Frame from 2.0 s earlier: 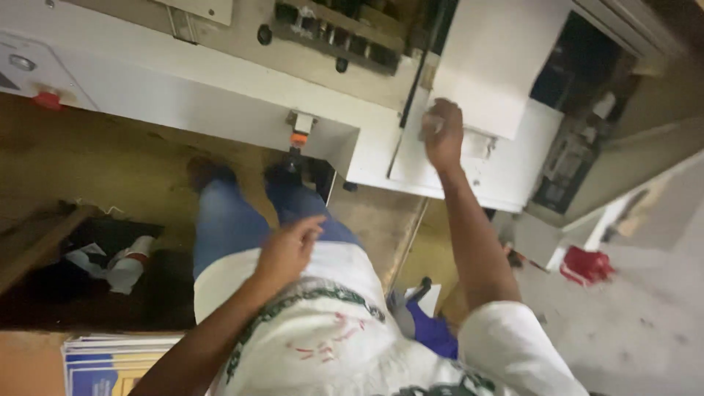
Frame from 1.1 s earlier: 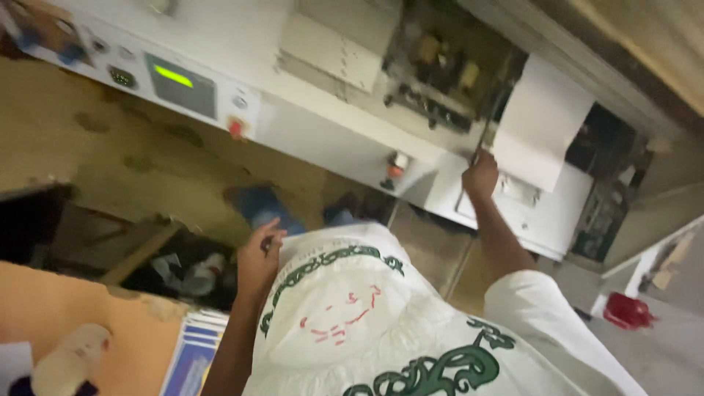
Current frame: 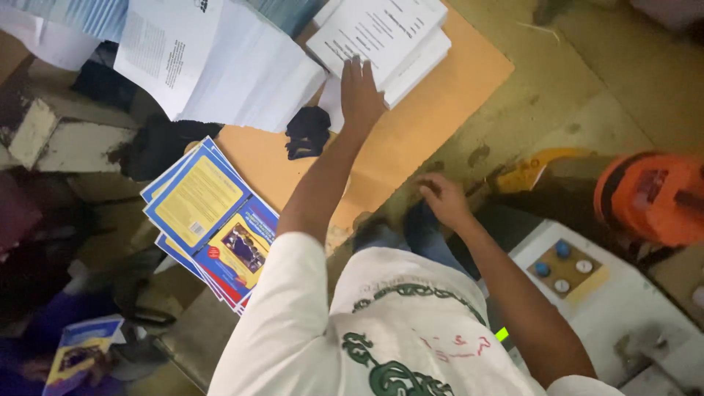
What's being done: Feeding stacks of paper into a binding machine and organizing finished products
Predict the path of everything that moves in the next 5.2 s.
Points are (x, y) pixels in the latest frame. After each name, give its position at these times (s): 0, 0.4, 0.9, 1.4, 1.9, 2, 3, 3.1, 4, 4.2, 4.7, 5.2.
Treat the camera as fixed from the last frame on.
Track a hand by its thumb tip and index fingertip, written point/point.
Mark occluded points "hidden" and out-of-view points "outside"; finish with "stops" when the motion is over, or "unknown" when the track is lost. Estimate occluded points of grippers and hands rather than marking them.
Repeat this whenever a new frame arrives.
block of white printed pages: (376, 33) (375, 32) (396, 97) (489, 235) outside outside outside outside outside outside outside outside
left hand: (381, 93)/(366, 64) (373, 84)/(368, 64) (357, 117)/(348, 110) (472, 199)/(479, 189) outside outside outside outside outside (556, 352)/(562, 351) (523, 349)/(527, 350) (499, 336)/(503, 339)
right hand: (423, 187)/(417, 181) (425, 56)/(416, 67) (423, 120)/(426, 114) (508, 260)/(509, 264) outside outside outside outside outside outside outside outside

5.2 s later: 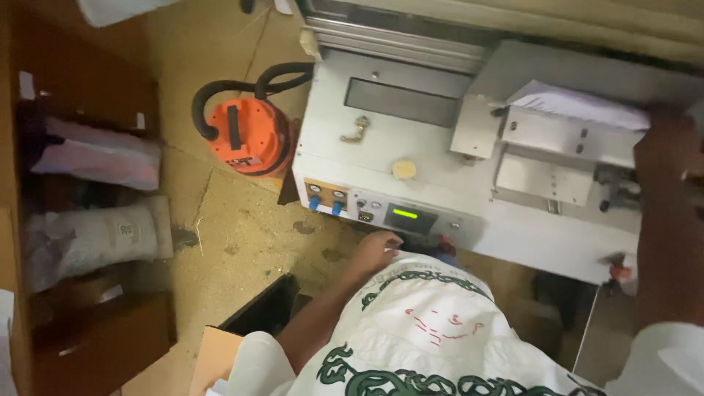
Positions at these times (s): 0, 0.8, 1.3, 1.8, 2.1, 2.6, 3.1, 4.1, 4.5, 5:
blue and yellow book cover with white back: outside outside outside outside outside outside outside outside outside (695, 341)
left hand: (399, 253)/(402, 244) (458, 283)/(466, 281) (442, 276)/(449, 279) (436, 282)/(441, 284) (450, 304)/(447, 303) (560, 314)/(568, 302) (564, 294)/(575, 272) (536, 304)/(537, 279) (513, 304)/(515, 282) (507, 288)/(505, 267)
right hand: (654, 139)/(660, 119) outside outside outside outside outside (589, 363)/(589, 366) (648, 345)/(652, 335) (616, 324)/(618, 317) (617, 318)/(617, 304)

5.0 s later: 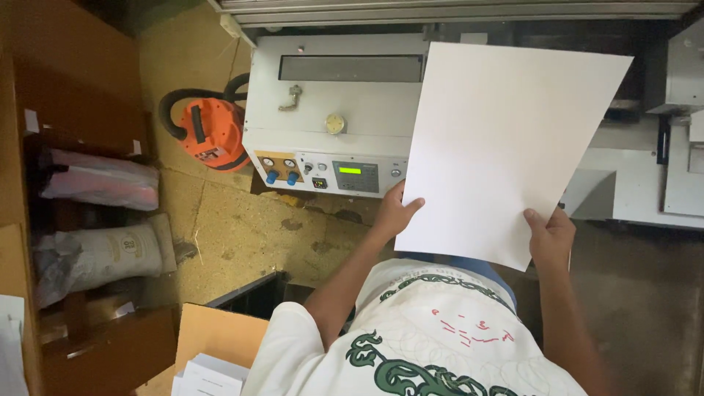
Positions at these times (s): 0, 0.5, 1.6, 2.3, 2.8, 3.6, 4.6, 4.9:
blue and yellow book cover with white back: (503, 152) (509, 146) (531, 146) outside outside outside outside outside
left hand: (421, 199)/(421, 183) (425, 195)/(424, 179) (441, 197)/(431, 180) (628, 204)/(610, 184) outside/(700, 114) outside (644, 242)/(647, 234) (611, 247)/(616, 233)
right hand: (529, 211)/(532, 200) (532, 211)/(534, 203) (542, 218)/(549, 212) outside outside outside outside (677, 140)/(677, 128)

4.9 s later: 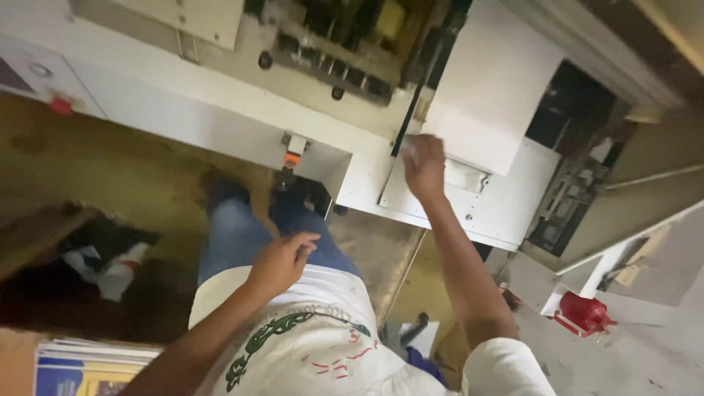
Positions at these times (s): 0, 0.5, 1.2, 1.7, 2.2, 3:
left hand: (307, 253)/(318, 239) (138, 233)/(137, 218) outside outside outside outside
right hand: (405, 150)/(407, 138) (191, 225)/(188, 217) outside outside outside (106, 28)/(132, 8)

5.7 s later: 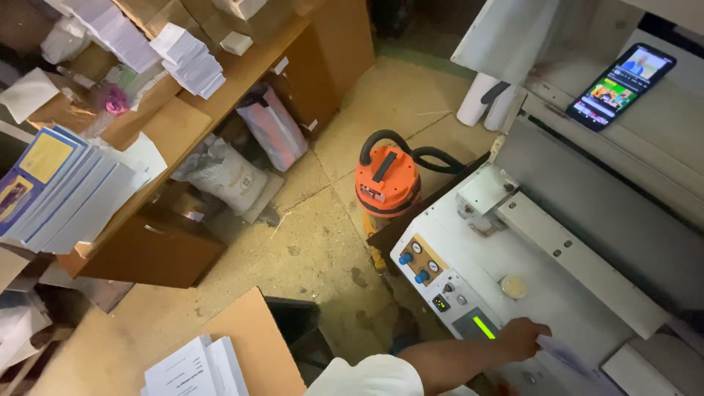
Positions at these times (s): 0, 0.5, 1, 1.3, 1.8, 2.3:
block of white printed pages: (577, 365) (576, 365) (580, 371) outside (664, 301) (627, 283)
left hand: (543, 348)/(550, 338) (541, 348)/(548, 339) (541, 349)/(547, 341) (555, 349)/(567, 331) (592, 252)/(596, 250) (432, 282)/(433, 283)

